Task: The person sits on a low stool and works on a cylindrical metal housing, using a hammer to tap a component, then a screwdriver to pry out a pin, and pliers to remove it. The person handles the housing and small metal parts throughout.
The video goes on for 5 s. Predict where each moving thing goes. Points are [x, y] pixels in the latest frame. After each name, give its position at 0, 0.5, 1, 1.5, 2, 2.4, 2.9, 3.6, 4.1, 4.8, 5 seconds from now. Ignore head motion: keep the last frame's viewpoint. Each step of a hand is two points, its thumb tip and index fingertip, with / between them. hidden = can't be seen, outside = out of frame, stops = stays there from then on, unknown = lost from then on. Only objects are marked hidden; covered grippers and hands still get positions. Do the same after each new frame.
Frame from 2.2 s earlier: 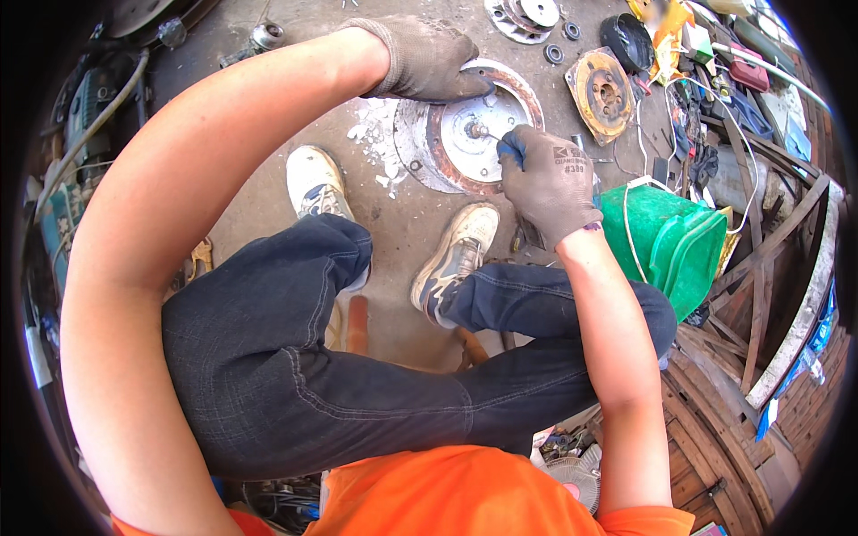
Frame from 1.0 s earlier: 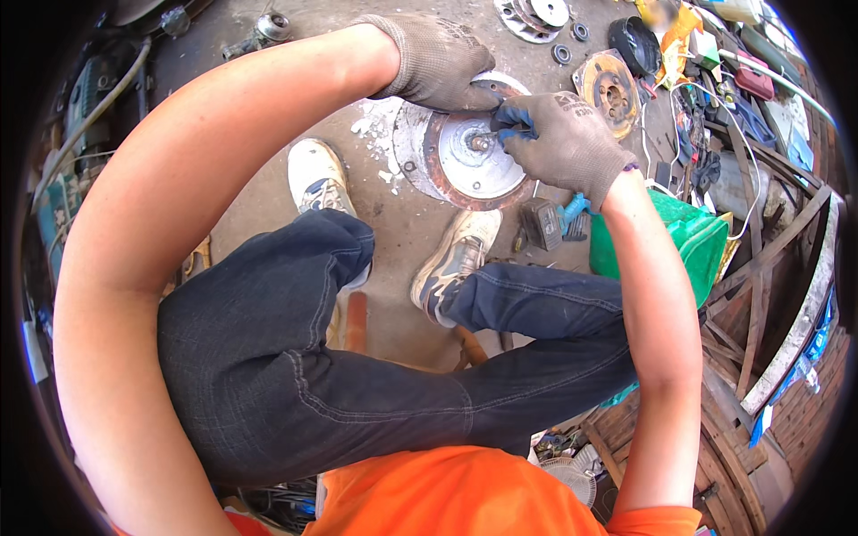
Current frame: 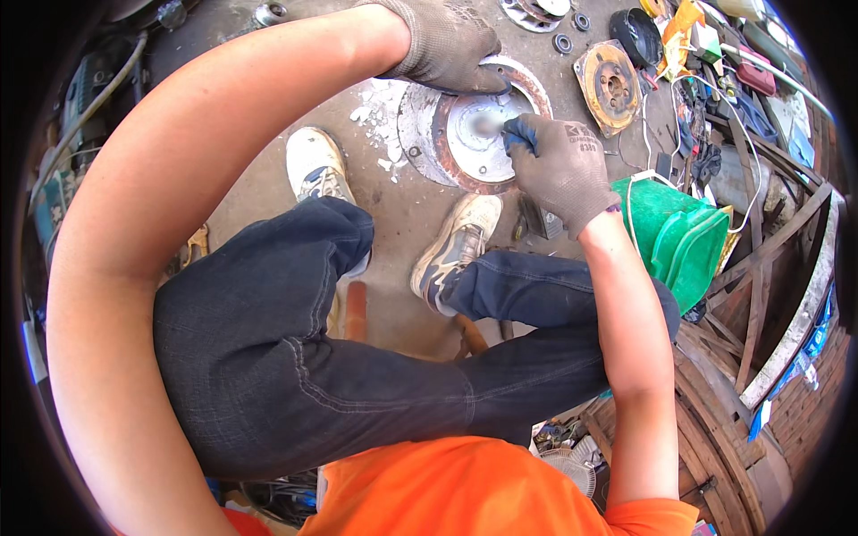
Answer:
white cylindrical metal housing with rusty rim and shaft: [479, 126] [486, 118] [488, 117] [484, 118] [481, 120] [483, 119] [479, 121] [481, 120] [528, 120] [503, 109] [502, 107]
thin metal pin: [505, 123] [516, 125] [527, 126] [576, 150] [579, 151] [578, 145] [575, 145] [516, 159] stops
left hand: [508, 88]/[473, 61] [503, 78]/[475, 45] [504, 79]/[479, 45] [485, 76]/[466, 41] [484, 66]/[454, 44] [485, 61]/[459, 44] [480, 62]/[453, 43] [475, 63]/[459, 45] [503, 136]/[557, 73] [501, 192]/[508, 150] [501, 191]/[508, 150]
right hand: [518, 141]/[519, 134] [505, 147]/[512, 140] [534, 149]/[540, 144] [604, 176]/[598, 146] [587, 174]/[587, 138] [597, 178]/[598, 145] [597, 175]/[598, 144] [548, 184]/[546, 159] [547, 171]/[549, 145] [545, 187]/[542, 163] [546, 190]/[541, 166]

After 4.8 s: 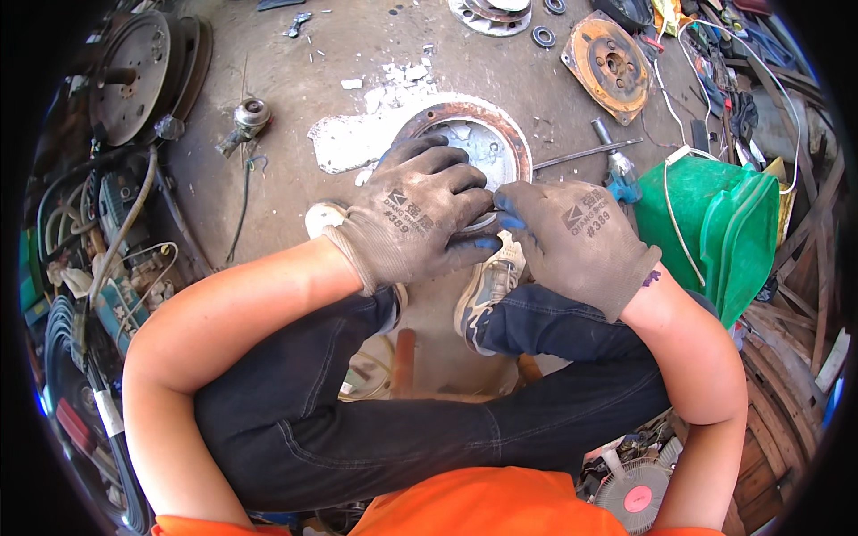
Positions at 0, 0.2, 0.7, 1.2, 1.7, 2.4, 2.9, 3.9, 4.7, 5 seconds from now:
white cylindrical metal housing with rusty rim and shaft: [465, 154] [463, 153] [465, 140] [465, 147] [463, 148] [464, 147] [453, 163] [453, 170] stops
green-handled pliers: hidden hidden hidden hidden hidden hidden hidden [601, 286] [604, 297] [637, 318]
left hand: [485, 245]/[483, 197] [484, 245]/[483, 197] [488, 238]/[483, 196] [484, 248]/[484, 199] [462, 258]/[479, 206] [466, 255]/[481, 212] [446, 266]/[473, 231] [440, 255]/[458, 224] [438, 259]/[457, 229] [447, 267]/[462, 235]
right hand: [529, 230]/[520, 203] [529, 233]/[519, 207] [526, 231]/[522, 209] [526, 234]/[520, 211] [527, 234]/[524, 210] [526, 240]/[518, 211] [492, 259]/[491, 232] [575, 303]/[584, 310] [615, 279]/[608, 285] [648, 308]/[643, 299]

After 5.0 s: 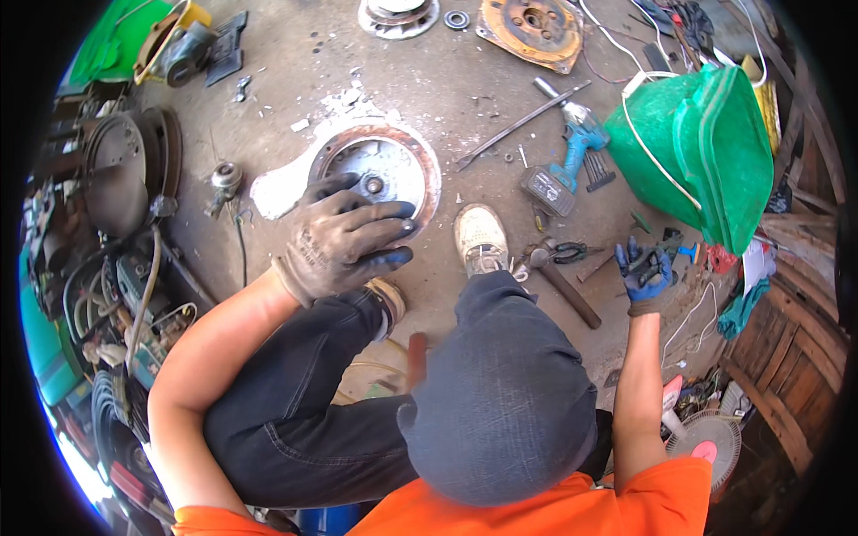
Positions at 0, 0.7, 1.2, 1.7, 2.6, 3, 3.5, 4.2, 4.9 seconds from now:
white cylindrical metal housing with rusty rim and shaft: [371, 181] [367, 173] [367, 183] [371, 174] [373, 175] [373, 175] [349, 175] [367, 175] [367, 175]
thin metal pin: hidden hidden hidden hidden [425, 209] [429, 212] [428, 210] [427, 208] [393, 204]
green-handled pliers: [642, 263] [437, 231] [474, 213] [410, 169] [457, 125] [470, 126] [390, 185] [477, 222] [447, 226]
left hand: [394, 263]/[396, 230] [403, 260]/[407, 226] [404, 262]/[411, 227] [404, 260]/[408, 224] [385, 273]/[353, 231] [392, 270]/[351, 233] [399, 260]/[409, 235] stops
right hand: [652, 249]/[645, 241] [489, 267]/[478, 240] [494, 266]/[488, 233] [428, 241]/[433, 206] [459, 218]/[448, 186] [471, 212]/[462, 167] [428, 239]/[427, 210] [501, 263]/[493, 236] [504, 265]/[499, 239]

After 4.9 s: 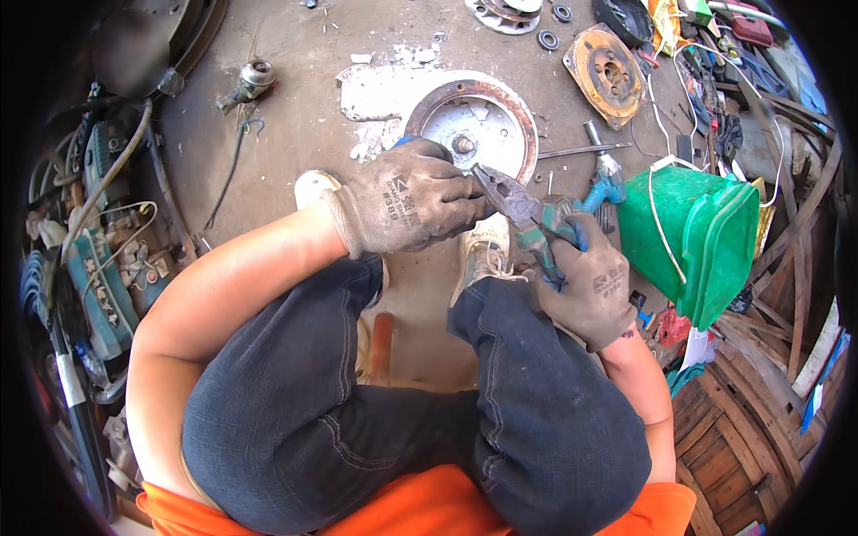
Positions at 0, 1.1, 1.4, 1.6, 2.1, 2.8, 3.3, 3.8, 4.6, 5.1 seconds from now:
white cylindrical metal housing with rusty rim and shaft: [465, 134] [463, 146] [468, 148] [467, 148] [467, 146] [467, 146] [466, 152] [460, 144] [465, 141] [482, 117]
thin metal pin: [473, 174] [494, 190] [502, 197] [509, 188] [498, 193] [496, 192] [530, 184] hidden hidden hidden
green-handled pliers: [527, 217] [540, 141] [553, 122] [592, 135] [571, 150] [560, 143] [620, 145] [538, 183] hidden hidden
left hand: [456, 224]/[474, 206] [450, 219]/[448, 196] [450, 226]/[445, 197] [448, 222]/[444, 199] [446, 220]/[445, 197] [451, 223]/[450, 193] [452, 116]/[486, 68] [441, 105]/[456, 59] [445, 100]/[457, 59] [428, 182]/[425, 118]
right hand: [551, 273]/[561, 249] [521, 202]/[525, 177] [525, 187]/[531, 177] [534, 199]/[542, 182] [524, 211]/[534, 184] [520, 203]/[530, 179] [570, 190]/[575, 168] [519, 206]/[523, 210] [514, 160]/[543, 111] [541, 136]/[543, 107]

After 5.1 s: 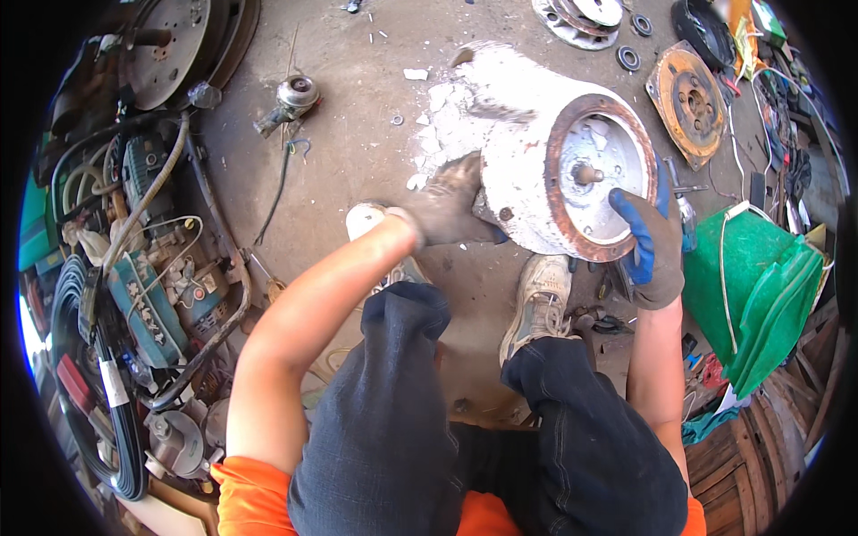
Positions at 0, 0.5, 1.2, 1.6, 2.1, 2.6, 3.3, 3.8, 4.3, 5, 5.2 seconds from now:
white cylindrical metal housing with rusty rim and shaft: [556, 161] [591, 174] [497, 173] [488, 174] [486, 154] [496, 129] [453, 184] [458, 157] [460, 152] [533, 206] [537, 201]
left hand: [492, 224]/[492, 148] [461, 227]/[468, 171] [426, 250]/[405, 200] [428, 220]/[418, 204] [414, 217]/[415, 176] [465, 196]/[466, 148] [409, 169]/[410, 132] [406, 154]/[423, 127] [389, 130]/[410, 114] [487, 236]/[495, 206] [489, 212]/[499, 196]
right hand: [622, 201]/[627, 159] [627, 190]/[579, 172] [545, 196]/[536, 192] [496, 222]/[526, 191] [509, 205]/[526, 172] [519, 204]/[526, 155] [496, 278]/[479, 248] [544, 187]/[550, 128] [493, 214]/[494, 177] [567, 254]/[572, 209] [568, 257]/[569, 218]

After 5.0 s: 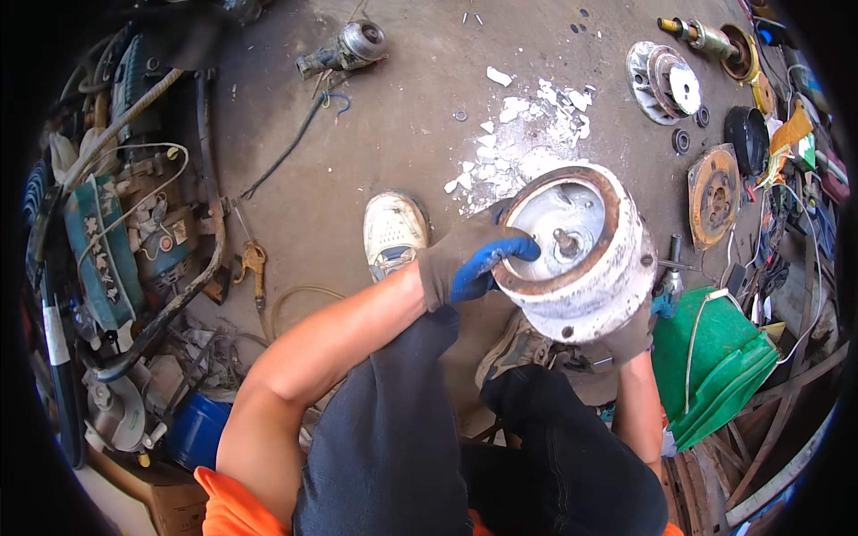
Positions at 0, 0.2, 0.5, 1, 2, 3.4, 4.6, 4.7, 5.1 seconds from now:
white cylindrical metal housing with rusty rim and shaft: [574, 252] [574, 246] [620, 255] [669, 285] [659, 311] [665, 305] [672, 298] [669, 295] [637, 220]
pile of white flakes: [523, 141] [523, 141] [523, 141] [529, 151] [594, 98] stops
left hand: [535, 275]/[548, 246] [540, 250]/[548, 234] [498, 215]/[474, 161] [497, 242]/[492, 170] [450, 120]/[449, 100] [523, 266]/[559, 246] [481, 254]/[518, 235] [493, 235]/[529, 213] [603, 177]/[585, 142]
right hand: [583, 301]/[598, 261] [577, 301]/[588, 265] [601, 317]/[626, 279] [634, 339]/[661, 316] [633, 357]/[649, 340] [638, 351]/[642, 328] [642, 343]/[643, 323] [639, 339]/[642, 318] [601, 288]/[595, 271]

